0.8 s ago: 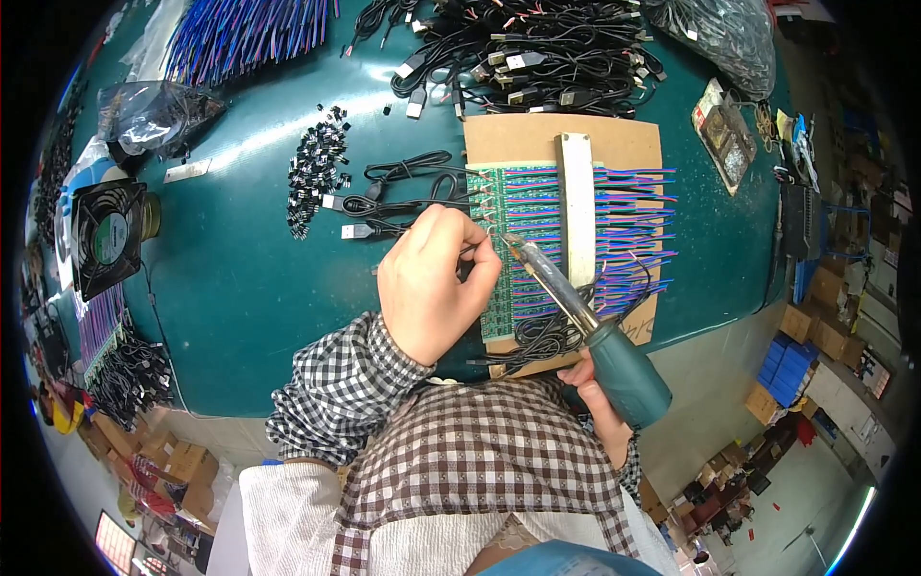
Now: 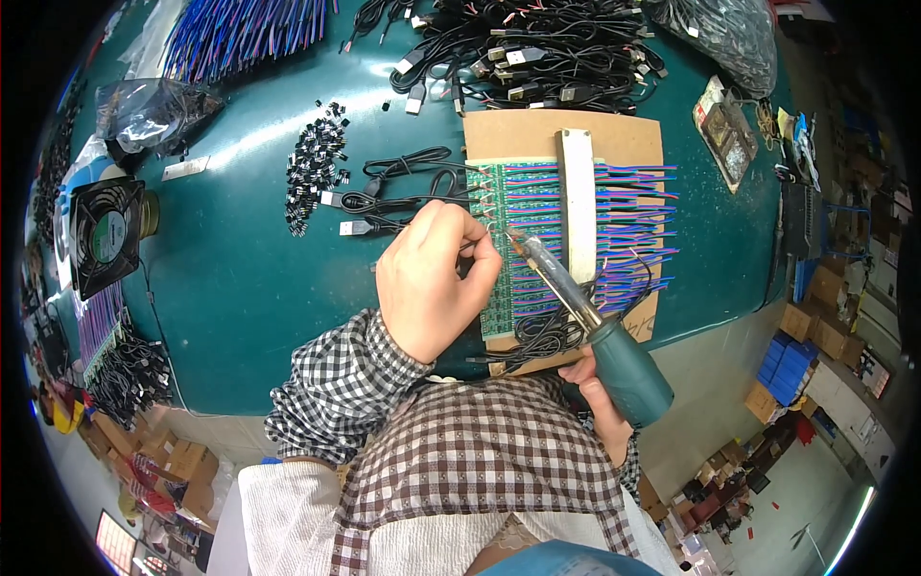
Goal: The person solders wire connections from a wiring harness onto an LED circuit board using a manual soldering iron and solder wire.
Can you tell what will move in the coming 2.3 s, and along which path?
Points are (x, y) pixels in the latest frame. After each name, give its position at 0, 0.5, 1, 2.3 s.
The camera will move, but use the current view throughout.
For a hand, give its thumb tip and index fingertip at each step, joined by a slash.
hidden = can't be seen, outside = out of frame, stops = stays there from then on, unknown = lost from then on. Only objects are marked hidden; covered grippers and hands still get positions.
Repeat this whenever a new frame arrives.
teal soldering gun: (614, 353) (645, 342) (685, 325) (690, 354)
coiled black USB cable: (548, 328) (548, 328) (548, 328) (538, 265)
left hand: (480, 241)/(472, 239) (480, 238)/(471, 238) (474, 239)/(467, 231) (556, 240)/(546, 223)
right hand: (568, 382)/(587, 349) (617, 370)/(608, 332) (680, 342)/(657, 316) (691, 361)/(675, 338)

